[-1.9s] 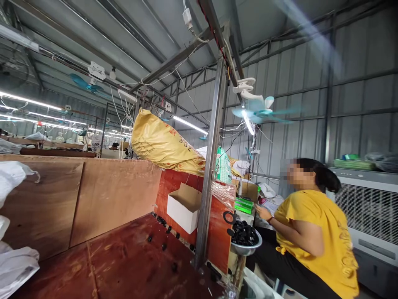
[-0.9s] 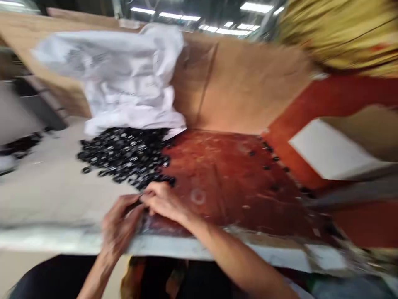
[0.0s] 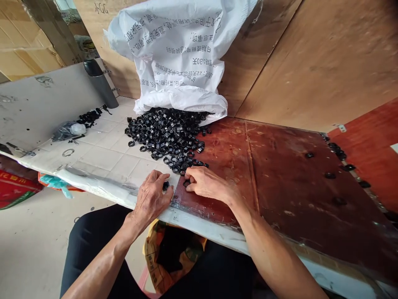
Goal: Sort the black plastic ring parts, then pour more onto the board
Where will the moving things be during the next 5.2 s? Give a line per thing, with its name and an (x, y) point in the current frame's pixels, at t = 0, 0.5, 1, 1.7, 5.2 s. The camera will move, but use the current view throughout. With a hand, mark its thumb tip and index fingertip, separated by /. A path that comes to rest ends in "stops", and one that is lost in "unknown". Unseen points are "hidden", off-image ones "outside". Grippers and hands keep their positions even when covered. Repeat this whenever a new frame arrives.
black plastic ring: (165, 186) (160, 183) (154, 181) stops
black plastic ring: (187, 183) (187, 184) (187, 184) (182, 181) (184, 170)
left hand: (168, 185)/(171, 176) (164, 178)/(168, 175) (181, 187)/(182, 186) (183, 185)/(182, 181) unknown
right hand: (191, 187)/(190, 185) (204, 174)/(201, 173) (193, 174)/(191, 174) (192, 176)/(188, 173) (185, 172)/(182, 168)

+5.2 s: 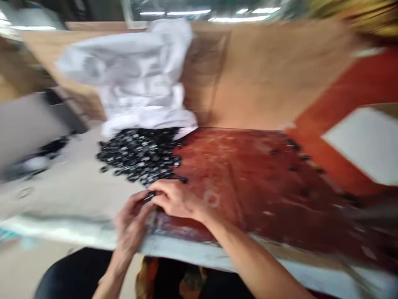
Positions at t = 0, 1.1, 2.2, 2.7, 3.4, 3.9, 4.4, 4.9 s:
black plastic ring: (150, 196) (144, 201) (153, 204) (153, 203) (158, 216) (145, 211) (141, 210) hidden
black plastic ring: hidden hidden hidden hidden (168, 202) (169, 208) (168, 213) (160, 207)
right hand: (154, 196)/(151, 193) (148, 200)/(148, 202) (158, 204)/(155, 205) (160, 204)/(157, 205) (174, 205)/(171, 202) (173, 213)/(173, 209) (174, 197)/(168, 194) (170, 202)/(161, 199)

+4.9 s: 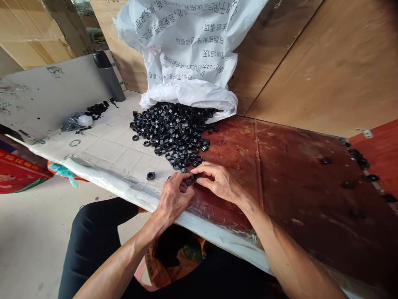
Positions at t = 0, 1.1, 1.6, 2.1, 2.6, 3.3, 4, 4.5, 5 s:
left hand: (189, 187)/(193, 176) (194, 182)/(188, 174) (193, 183)/(189, 178) (195, 183)/(189, 178) (194, 184)/(190, 178) (192, 181)/(188, 176) (195, 182)/(190, 174) stops
right hand: (199, 179)/(191, 174) (197, 179)/(192, 175) (194, 177)/(192, 175) (196, 175)/(195, 178) (196, 174)/(193, 176) (193, 180)/(198, 183) (195, 178)/(193, 177) (196, 176)/(196, 181) (199, 176)/(198, 179)

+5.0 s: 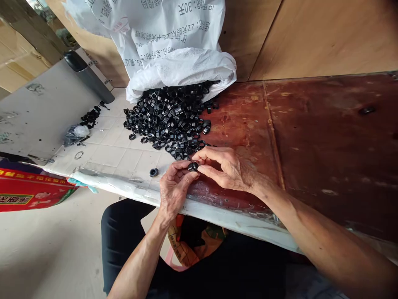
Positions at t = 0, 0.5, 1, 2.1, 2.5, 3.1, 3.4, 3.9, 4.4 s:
black plastic ring: (193, 167) (192, 167) (194, 167) (156, 174) stops
black plastic ring: hidden hidden hidden (215, 156) (207, 199) (214, 189) stops
left hand: (199, 174)/(191, 165) (200, 173)/(191, 165) (200, 173)/(193, 165) (188, 167)/(184, 159) (189, 164)/(191, 163) (193, 171)/(194, 162) (195, 169)/(191, 159) (196, 168)/(196, 161) (195, 167)/(194, 161)
right hand: (199, 165)/(200, 169) (198, 164)/(199, 169) (199, 169)/(199, 170) (211, 159)/(210, 157) (206, 190)/(202, 189) (203, 167)/(200, 163) (201, 165)/(197, 161) (198, 161)/(198, 160) (198, 160)/(199, 162)

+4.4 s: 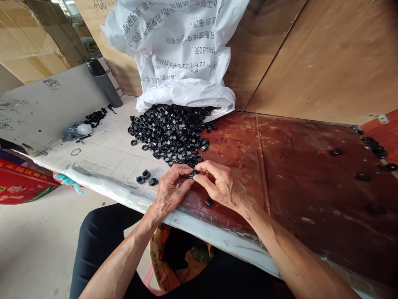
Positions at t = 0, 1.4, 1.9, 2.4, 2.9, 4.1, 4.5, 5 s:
black plastic ring: (193, 174) (189, 179) (192, 176) (177, 184) (187, 185) (154, 190) stops
black plastic ring: (209, 202) (209, 202) (209, 202) (209, 202) (209, 202) hidden (197, 170) (197, 168)
left hand: (193, 180)/(192, 174) (190, 183)/(188, 176) (191, 179)/(195, 173) (177, 188)/(181, 186) (191, 188)/(186, 182) (199, 180)/(204, 175) (204, 173)/(198, 168) (197, 170)/(196, 162)
right hand: (196, 174)/(197, 175) (191, 176)/(193, 182) (196, 175)/(196, 177) (207, 203)/(213, 194) (194, 187)/(195, 188) (215, 203)/(213, 205) (204, 172)/(202, 173) (203, 172)/(200, 167)

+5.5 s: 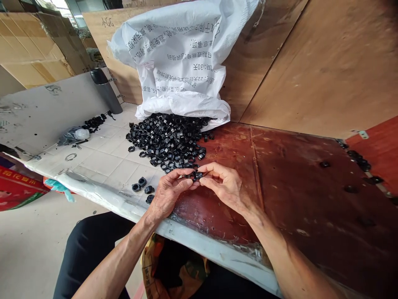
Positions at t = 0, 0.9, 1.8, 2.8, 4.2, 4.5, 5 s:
black plastic ring: (197, 176) (193, 179) (193, 177) (193, 183) (186, 213) stops
handful of black plastic rings: hidden (179, 166) (179, 166) (179, 166) (199, 171) (203, 175) (199, 175)
left hand: (194, 181)/(192, 172) (197, 184)/(194, 176) (199, 183)/(193, 175) (197, 186)/(193, 179) (194, 184)/(194, 172) (196, 189)/(195, 176) (194, 187)/(197, 185)
right hand: (201, 179)/(198, 173) (198, 178)/(197, 176) (199, 177)/(201, 184) (196, 178)/(197, 186) (205, 180)/(199, 162) (213, 182)/(211, 175) (207, 186)/(205, 185)

